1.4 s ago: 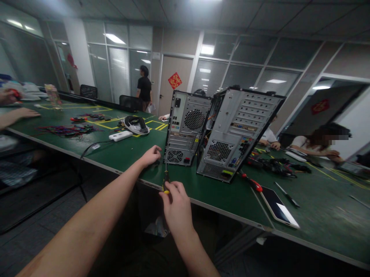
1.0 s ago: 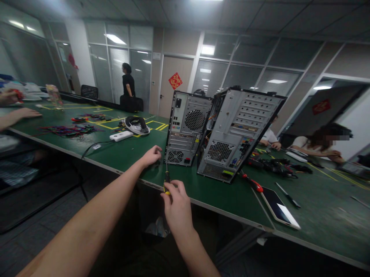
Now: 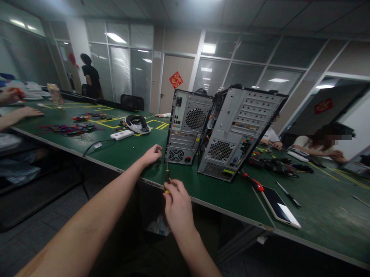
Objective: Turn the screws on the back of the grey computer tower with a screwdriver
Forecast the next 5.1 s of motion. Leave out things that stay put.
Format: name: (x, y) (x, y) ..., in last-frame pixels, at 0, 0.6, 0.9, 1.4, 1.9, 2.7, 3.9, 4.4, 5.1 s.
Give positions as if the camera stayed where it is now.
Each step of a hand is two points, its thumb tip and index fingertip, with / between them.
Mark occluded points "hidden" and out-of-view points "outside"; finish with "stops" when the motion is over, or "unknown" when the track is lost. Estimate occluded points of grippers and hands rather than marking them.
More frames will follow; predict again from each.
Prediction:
left hand: (160, 157)/(162, 150) (160, 156)/(162, 150) (160, 156)/(161, 150) (160, 157)/(161, 150) (160, 157)/(162, 150) (160, 157)/(161, 150) (160, 157)/(161, 150) (166, 164)/(164, 152) (167, 164)/(164, 152)

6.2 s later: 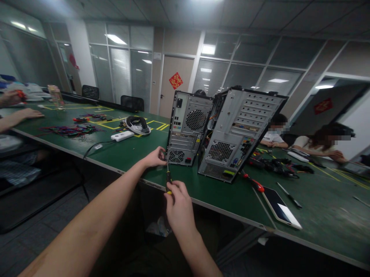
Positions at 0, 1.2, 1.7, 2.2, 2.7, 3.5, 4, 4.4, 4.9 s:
right hand: (169, 194)/(164, 184) (167, 194)/(164, 187) (167, 196)/(163, 187) (165, 196)/(163, 186) (167, 196)/(164, 185) (167, 193)/(164, 184) (166, 195)/(163, 186) (166, 189)/(167, 180) (165, 185)/(166, 177)

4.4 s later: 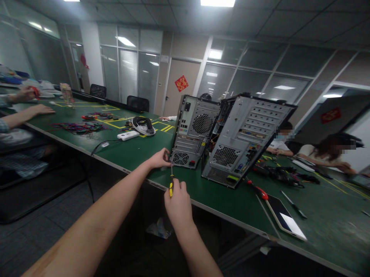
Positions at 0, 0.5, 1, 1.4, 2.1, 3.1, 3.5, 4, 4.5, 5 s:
yellow and black screwdriver: (172, 182) (171, 173) (171, 179) (173, 179) (173, 178) (171, 180) (169, 182) stops
right hand: (170, 190)/(172, 181) (170, 186)/(170, 178) (171, 184)/(170, 180) (173, 181)/(170, 180) (173, 176)/(174, 181) (165, 186)/(171, 182) (164, 188)/(163, 194) (164, 187)/(164, 196) (165, 186)/(162, 194) (162, 183)/(163, 192)

